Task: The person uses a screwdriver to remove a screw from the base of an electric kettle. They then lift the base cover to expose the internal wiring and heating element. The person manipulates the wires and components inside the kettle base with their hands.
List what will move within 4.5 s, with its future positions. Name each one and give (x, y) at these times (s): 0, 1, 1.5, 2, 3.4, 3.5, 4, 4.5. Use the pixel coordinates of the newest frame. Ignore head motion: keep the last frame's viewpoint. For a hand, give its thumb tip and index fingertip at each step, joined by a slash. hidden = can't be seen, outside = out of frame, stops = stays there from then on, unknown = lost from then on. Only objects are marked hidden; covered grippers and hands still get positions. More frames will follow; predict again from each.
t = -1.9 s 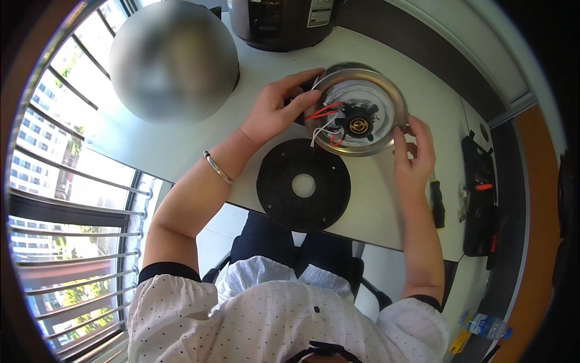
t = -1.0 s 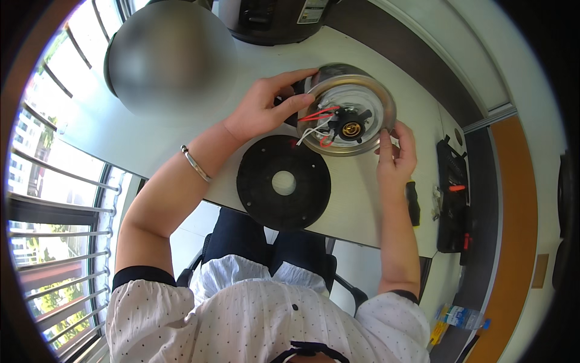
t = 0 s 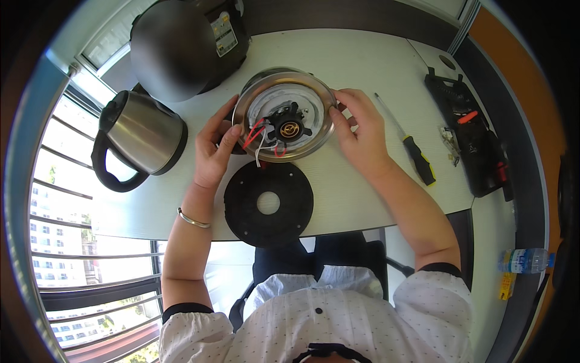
steel kettle with exposed wiring: (284, 113) (284, 113) (284, 112) (286, 113) (290, 112) (292, 112) (296, 111) (280, 112)
left hand: (240, 127)/(233, 99) (239, 125)/(234, 98) (240, 125)/(235, 99) (244, 127)/(238, 99) (252, 128)/(246, 97) (252, 128)/(247, 97) (258, 129)/(250, 96) (235, 131)/(233, 101)
right hand: (335, 111)/(332, 94) (337, 112)/(334, 94) (333, 111)/(336, 89) (318, 122)/(320, 116) (327, 119)/(322, 111) (326, 119)/(322, 111) (328, 122)/(325, 115) (313, 137)/(314, 124)

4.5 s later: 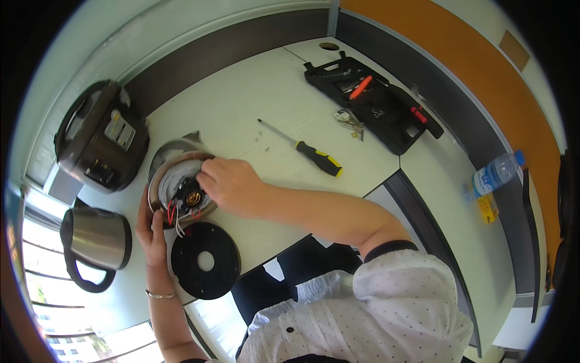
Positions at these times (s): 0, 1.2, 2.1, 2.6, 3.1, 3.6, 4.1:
steel kettle with exposed wiring: (179, 183) (175, 185) (181, 182) (182, 183) (178, 188) (171, 190) (172, 195)
left hand: (157, 213)/(145, 189) (147, 215)/(143, 199) (154, 214)/(146, 197) (158, 213)/(145, 191) (151, 219)/(148, 204) (142, 223)/(140, 207) (146, 224)/(141, 212)
right hand: (210, 191)/(205, 181) (205, 195)/(206, 189) (358, 108)/(357, 103) (367, 104)/(367, 100) (377, 103)/(378, 100) (388, 112)/(385, 110) (382, 112)/(380, 110)

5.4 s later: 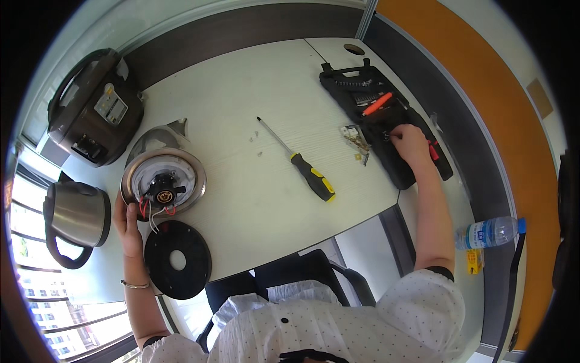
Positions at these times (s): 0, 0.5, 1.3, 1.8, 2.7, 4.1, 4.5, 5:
left hand: (131, 204)/(127, 185) (140, 199)/(130, 173) (143, 198)/(132, 173) (145, 198)/(134, 173) (135, 204)/(130, 181) (130, 211)/(126, 191) (128, 211)/(126, 193) (126, 211)/(125, 196)
right hand: (394, 136)/(393, 134) (394, 129)/(395, 126) (392, 123)/(393, 119) (390, 123)/(391, 119) (397, 97)/(395, 94) (368, 108)/(371, 104) (375, 99)/(372, 96) (382, 110)/(374, 103)

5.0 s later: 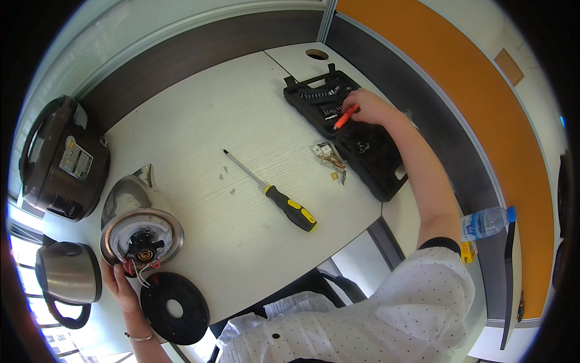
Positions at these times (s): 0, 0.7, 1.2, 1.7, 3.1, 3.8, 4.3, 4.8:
orange pen-shaped tool: (346, 116) (343, 101) (343, 110) (346, 108) stops
right hand: (356, 117)/(346, 111) (350, 101)/(345, 97) (352, 109)/(346, 105) (354, 120)/(358, 114) (367, 109)/(368, 104) (362, 114)/(368, 103) stops

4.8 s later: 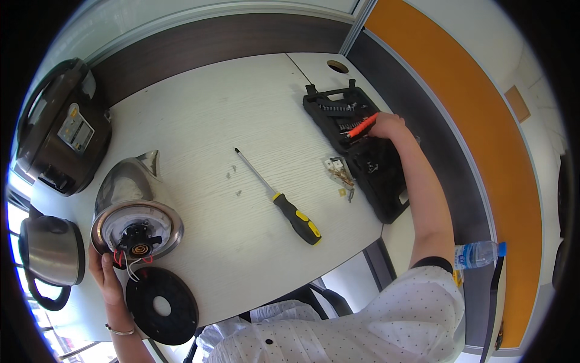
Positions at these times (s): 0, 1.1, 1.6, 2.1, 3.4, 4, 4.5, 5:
steel kettle with exposed wiring: (136, 216) (141, 211) (139, 213) (138, 214) (143, 206) stops
thin dark metal tool: hidden hidden hidden hidden (216, 261) (217, 243) (198, 229) (172, 220)
left hand: (103, 254)/(100, 235) (114, 242)/(101, 212) (113, 241)/(100, 210) (114, 239)/(100, 210) (119, 232)/(108, 202) stops
right hand: (370, 134)/(376, 125) (377, 127)/(386, 124) (378, 122)/(387, 122) (388, 112)/(397, 117) (230, 260)/(231, 260) (226, 246)/(225, 239) (205, 239)/(207, 234) (178, 228)/(180, 222)

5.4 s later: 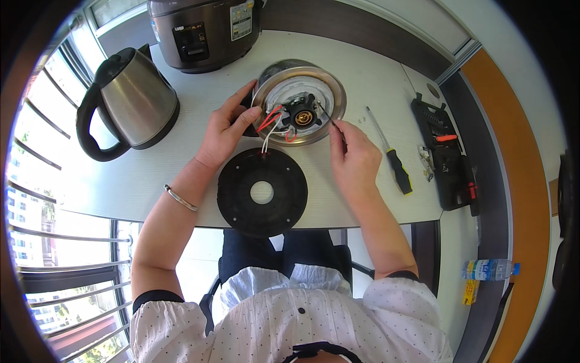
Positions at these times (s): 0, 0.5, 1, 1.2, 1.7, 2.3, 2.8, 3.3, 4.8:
steel kettle with exposed wiring: (298, 103) (297, 101) (292, 103) (292, 102) (289, 101) (286, 102) (292, 102) (297, 103) (300, 100)
thin dark metal tool: (331, 121) (325, 114) (320, 115) (319, 114) (320, 113) (323, 116) (324, 116) (330, 116) hidden
left hand: (258, 110)/(253, 84) (255, 108)/(249, 83) (250, 107)/(245, 82) (249, 107)/(244, 82) (247, 107)/(242, 83) (244, 108)/(240, 85) (249, 109)/(246, 83) (256, 110)/(251, 84) (262, 105)/(257, 81)
right hand: (333, 128)/(337, 125) (333, 124)/(327, 130) (328, 123)/(320, 128) (327, 124)/(321, 130) (327, 124)/(323, 125) (327, 126)/(326, 124) (326, 128)/(328, 122) (332, 128)/(332, 122) (335, 139)/(336, 136)

